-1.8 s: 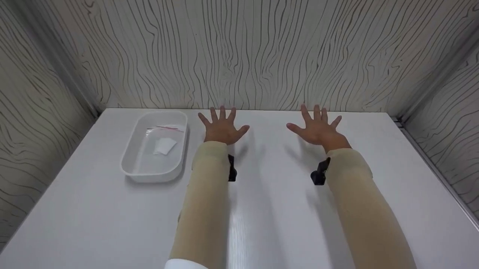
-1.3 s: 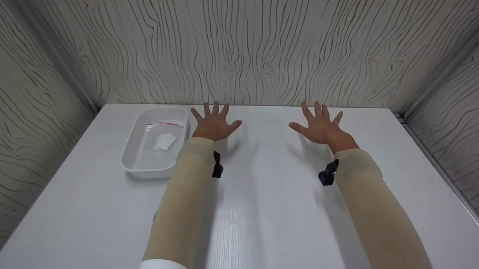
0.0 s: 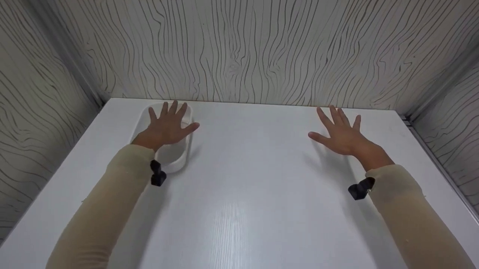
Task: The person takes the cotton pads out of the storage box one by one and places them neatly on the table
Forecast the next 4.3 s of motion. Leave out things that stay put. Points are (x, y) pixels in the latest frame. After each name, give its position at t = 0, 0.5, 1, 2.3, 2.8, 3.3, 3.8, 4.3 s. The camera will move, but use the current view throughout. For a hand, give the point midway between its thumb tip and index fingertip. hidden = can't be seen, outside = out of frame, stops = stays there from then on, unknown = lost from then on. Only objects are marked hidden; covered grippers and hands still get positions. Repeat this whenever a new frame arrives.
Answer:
white plastic storage box: (165, 140) (165, 140) (165, 140) (165, 138) (170, 142) (179, 146) (188, 151) hidden

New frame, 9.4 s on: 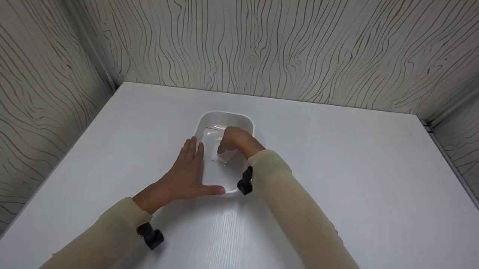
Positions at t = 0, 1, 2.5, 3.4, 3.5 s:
cotton pad in clear zip bag: (224, 152) (218, 150) (214, 144) stops
right hand: (228, 154) (230, 149) (225, 138) (225, 133) (225, 133)

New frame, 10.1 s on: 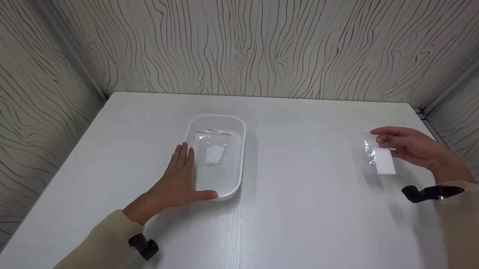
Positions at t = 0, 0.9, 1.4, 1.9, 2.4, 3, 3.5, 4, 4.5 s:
cotton pad in clear zip bag: (381, 157) (401, 166) (404, 170) (401, 167) (399, 171) (394, 167) (392, 167) (393, 171) (393, 171)
right hand: (383, 146) (401, 153) (403, 156) (402, 156) (405, 154) (400, 153) (396, 151) (395, 148) (398, 146)

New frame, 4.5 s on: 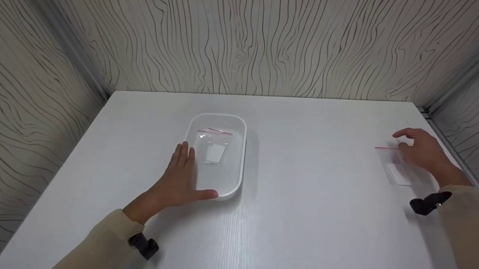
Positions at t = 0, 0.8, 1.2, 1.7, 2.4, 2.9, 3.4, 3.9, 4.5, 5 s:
right hand: (401, 146) (399, 143) (394, 143) (379, 142) (372, 140) (363, 140) (349, 139) (338, 136) (330, 133) (322, 134)

